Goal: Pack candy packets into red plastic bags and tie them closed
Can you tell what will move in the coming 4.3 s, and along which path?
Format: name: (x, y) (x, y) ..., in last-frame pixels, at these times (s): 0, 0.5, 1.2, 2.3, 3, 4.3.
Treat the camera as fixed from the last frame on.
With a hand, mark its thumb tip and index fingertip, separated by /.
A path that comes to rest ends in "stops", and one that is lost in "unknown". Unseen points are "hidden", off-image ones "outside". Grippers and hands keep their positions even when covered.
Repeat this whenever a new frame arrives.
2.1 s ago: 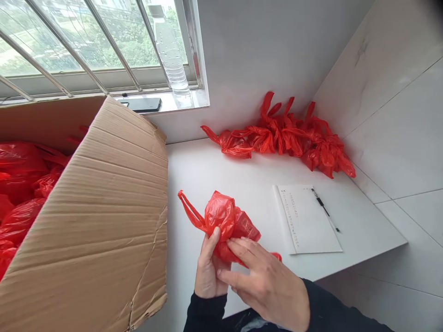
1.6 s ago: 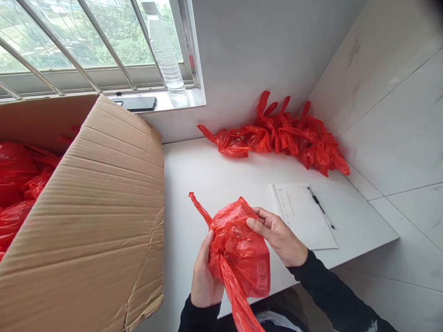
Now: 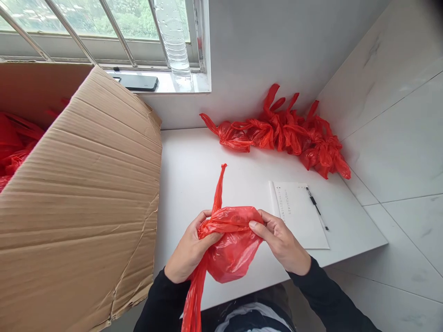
red plastic bag of candy: (230, 242) (226, 238) (223, 242) (223, 225) (233, 230) (235, 244)
left hand: (226, 229)/(225, 219) (213, 223)/(218, 215) (214, 223)/(219, 215) (206, 227)/(210, 221) (191, 241)/(198, 232) (216, 233)/(207, 229)
right hand: (251, 221)/(250, 231) (249, 222)/(250, 232) (242, 230)/(239, 224) (258, 214)/(258, 220) (291, 223)/(296, 218) (252, 229)/(254, 228)

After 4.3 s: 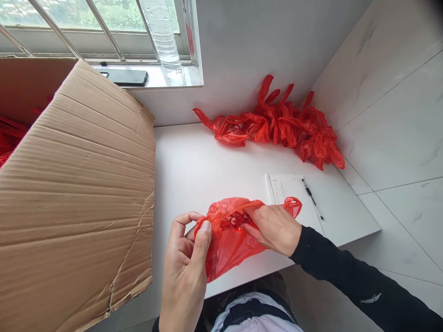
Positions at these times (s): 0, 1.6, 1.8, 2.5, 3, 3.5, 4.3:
red plastic bag of candy: (230, 236) (233, 241) (233, 241) (236, 240) (237, 241) (240, 236) (233, 239)
left hand: (208, 225)/(201, 222) (211, 225)/(214, 220) unknown
right hand: (247, 221)/(250, 221) (262, 218)/(246, 225) (259, 220)/(244, 224) (261, 214)/(251, 217) (263, 221)/(249, 222) (272, 212)/(258, 201) (246, 211)/(239, 213)

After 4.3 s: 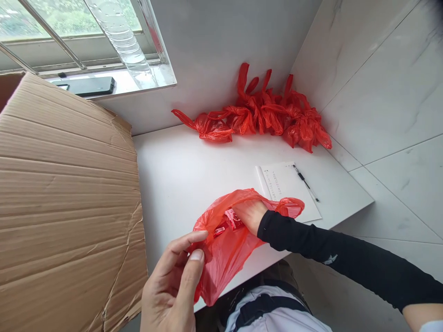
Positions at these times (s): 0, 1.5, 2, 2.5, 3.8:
red plastic bag of candy: (228, 242) hidden (258, 286) (229, 278) (212, 245)

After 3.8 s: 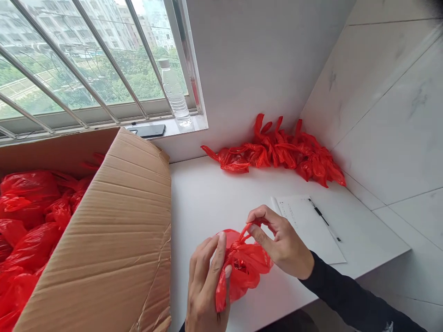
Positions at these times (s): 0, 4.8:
right hand: (251, 227)/(251, 228) (250, 172)/(245, 175)

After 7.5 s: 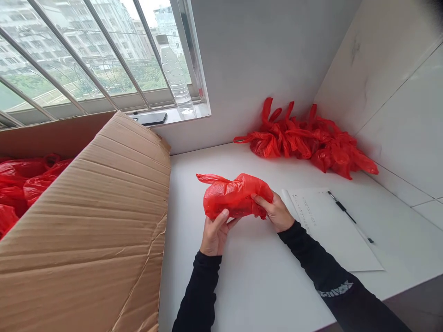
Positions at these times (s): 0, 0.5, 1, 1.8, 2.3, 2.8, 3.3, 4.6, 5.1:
red plastic bag of candy: (237, 197) (236, 197) (235, 200) (231, 205) (238, 194) (221, 210) (247, 215) (241, 213) (241, 210)
left hand: (227, 209)/(226, 196) (236, 214)/(230, 196) (225, 204)/(224, 199) (223, 206)/(220, 195) (229, 209)/(223, 195) (214, 208)/(216, 201) (238, 212)/(237, 200) (241, 220)/(233, 196) (241, 215)/(235, 198)
right hand: (253, 194)/(254, 198) (250, 198)/(251, 189) (251, 198)/(249, 192) (252, 196)/(247, 190) (253, 199)/(254, 182) (238, 226)/(231, 216) (256, 192)/(253, 190) (251, 199)/(251, 184) (249, 205)/(250, 184)

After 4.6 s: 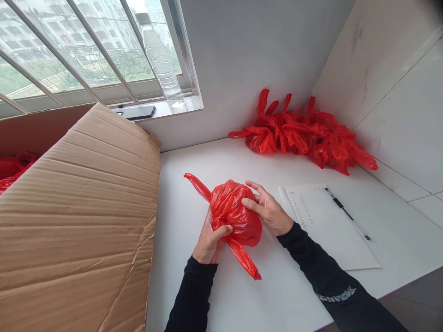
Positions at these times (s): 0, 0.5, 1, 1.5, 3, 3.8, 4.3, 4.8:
red plastic bag of candy: (235, 214) (235, 212) (233, 208) (234, 213) (228, 211) (231, 207) (232, 221) (242, 252)
left hand: (235, 223)/(226, 196) (235, 217)/(229, 198) (234, 216)/(224, 196) (229, 220)/(222, 197) (225, 215)/(226, 206) (219, 213)/(213, 202) (204, 241)/(200, 233) (203, 277)/(190, 260)
right hand: (245, 200)/(245, 183) (244, 206)/(245, 183) (238, 215)/(244, 183) (240, 211)/(239, 190) (242, 207)/(241, 194) (249, 197)/(251, 186) (287, 211)/(286, 213) (318, 237)/(314, 247)

